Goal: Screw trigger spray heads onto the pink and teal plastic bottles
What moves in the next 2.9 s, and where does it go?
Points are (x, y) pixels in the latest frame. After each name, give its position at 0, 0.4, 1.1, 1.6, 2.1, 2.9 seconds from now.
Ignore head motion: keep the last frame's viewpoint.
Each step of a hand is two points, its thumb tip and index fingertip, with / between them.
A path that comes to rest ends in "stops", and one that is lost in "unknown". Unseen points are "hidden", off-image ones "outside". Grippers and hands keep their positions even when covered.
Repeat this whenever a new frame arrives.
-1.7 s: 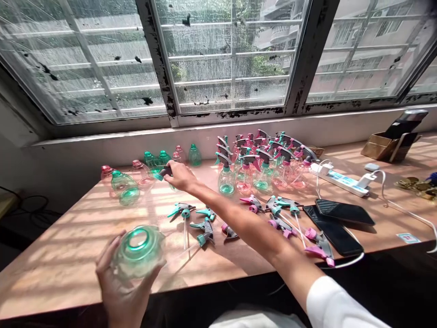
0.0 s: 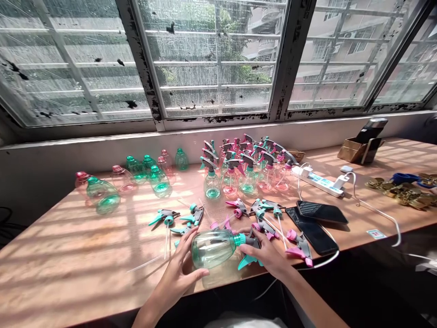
teal and grey trigger spray head: (249, 246) (251, 251) stops
left hand: (204, 266)/(198, 231) (204, 272)/(193, 230) (206, 279)/(200, 232) (206, 278)/(197, 233) (206, 277)/(197, 234) (204, 275)/(197, 229)
right hand: (240, 246)/(238, 235) (240, 254)/(239, 242) (239, 254)/(240, 248) stops

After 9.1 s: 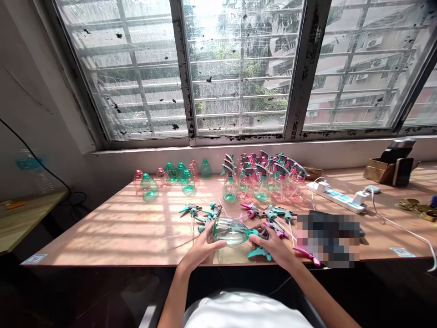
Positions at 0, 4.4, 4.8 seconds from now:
teal and grey trigger spray head: (259, 241) (251, 233) (253, 238)
left hand: (224, 237)/(224, 220) (213, 251)/(214, 221) (216, 255)/(211, 218)
right hand: (250, 235)/(251, 234) (241, 230)/(242, 233) (243, 232)/(245, 234)

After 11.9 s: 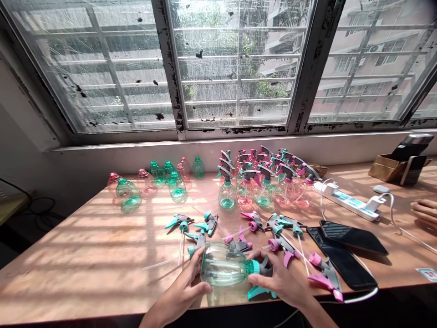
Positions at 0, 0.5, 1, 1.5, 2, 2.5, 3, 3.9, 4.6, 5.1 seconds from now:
left hand: (209, 284)/(208, 246) (212, 293)/(209, 242) (206, 278)/(207, 245) (210, 277)/(207, 242) (212, 287)/(205, 236) (212, 288)/(208, 239) (213, 286)/(206, 239) (213, 291)/(208, 243) stops
right hand: (248, 277)/(248, 263) (249, 274)/(249, 260) (247, 280)/(247, 263) (247, 276)/(250, 260) (250, 268)/(251, 258) (249, 272)/(250, 261) stops

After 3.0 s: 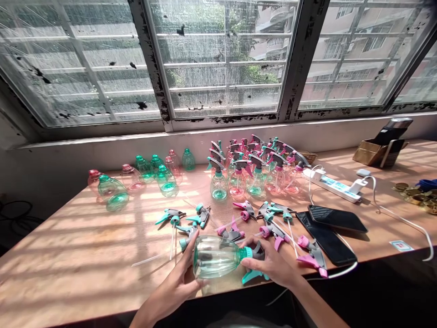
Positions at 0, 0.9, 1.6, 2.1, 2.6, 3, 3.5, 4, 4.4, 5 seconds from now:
left hand: (205, 278)/(198, 233) (205, 283)/(199, 237) (204, 284)/(199, 233) (205, 285)/(200, 234) (204, 286)/(200, 235) (204, 283)/(200, 235) (205, 287)/(199, 233) (206, 286)/(198, 233) (205, 285)/(200, 233) (203, 284)/(200, 233)

